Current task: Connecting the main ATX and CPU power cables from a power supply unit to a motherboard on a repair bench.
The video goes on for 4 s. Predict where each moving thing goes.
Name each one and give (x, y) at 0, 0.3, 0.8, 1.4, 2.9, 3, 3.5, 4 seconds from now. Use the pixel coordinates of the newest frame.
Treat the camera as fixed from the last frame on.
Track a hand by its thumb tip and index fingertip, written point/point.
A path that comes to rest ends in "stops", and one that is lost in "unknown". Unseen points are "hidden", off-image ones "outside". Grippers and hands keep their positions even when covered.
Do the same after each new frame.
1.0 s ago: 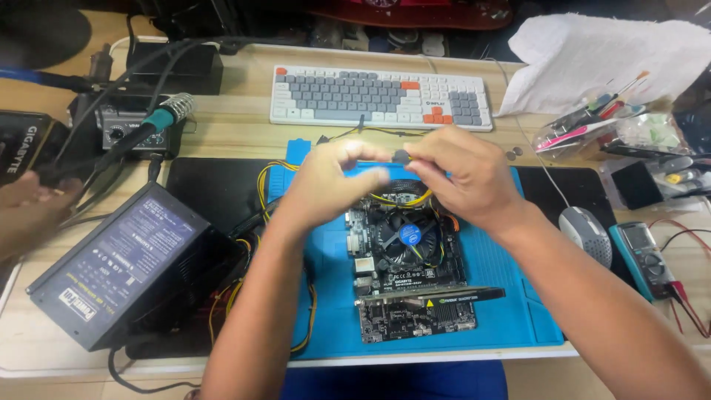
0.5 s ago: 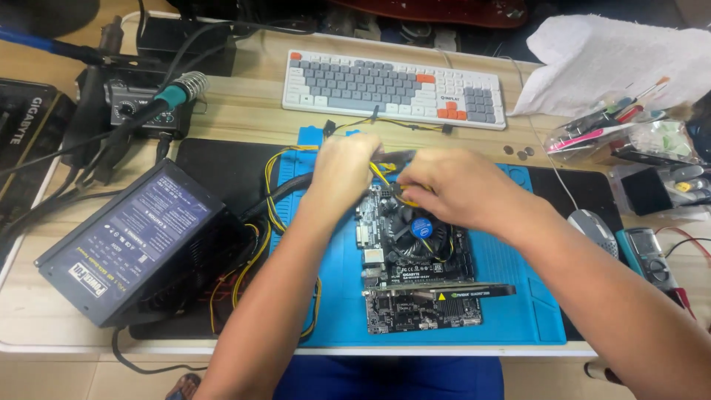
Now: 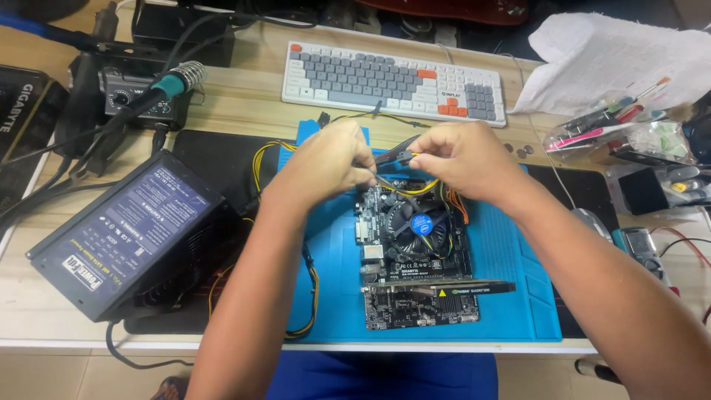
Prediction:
yellow and black CPU power cable: (402, 190) (398, 169) (374, 177) (379, 204) (383, 203) (382, 203) (381, 206) (378, 195)
left hand: (368, 182)/(373, 177) (389, 164)/(373, 167) (364, 174)/(353, 170) (381, 190)/(377, 183) (377, 190)/(373, 194) (373, 192)/(372, 193) (372, 189)/(375, 190) (352, 183)/(358, 166)
right hand: (413, 164)/(410, 157) (417, 175)/(412, 173) (400, 184)/(397, 184) (396, 191)/(398, 185) (392, 188)/(387, 188) (393, 187)/(388, 186) (394, 190)/(391, 180) (394, 189)/(394, 185)

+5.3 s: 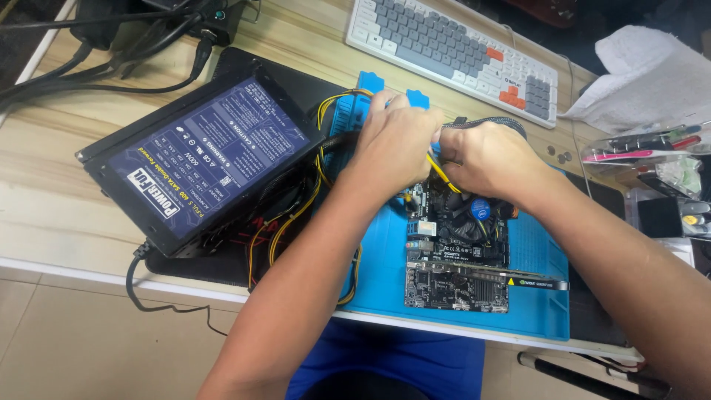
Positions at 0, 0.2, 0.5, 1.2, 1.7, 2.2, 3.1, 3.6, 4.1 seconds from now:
yellow and black CPU power cable: (441, 173) (442, 177) (442, 175) (436, 197) (428, 188) (438, 183) (437, 175) (439, 167) (475, 165)
left hand: (423, 145)/(431, 141) (418, 150)/(425, 147) (415, 147)/(423, 144) (401, 195)/(407, 193) (397, 192)/(410, 188) (438, 168)/(431, 161) (442, 165)/(441, 165) (439, 162)/(432, 162) (468, 176)/(462, 170)
right hand: (450, 168)/(450, 158) (448, 166)/(450, 156) (448, 163)/(450, 157) (442, 169)/(456, 161) (439, 164)/(443, 160) (474, 163)/(467, 158) (446, 164)/(453, 161) (472, 161)/(456, 159) (584, 241)/(586, 227)

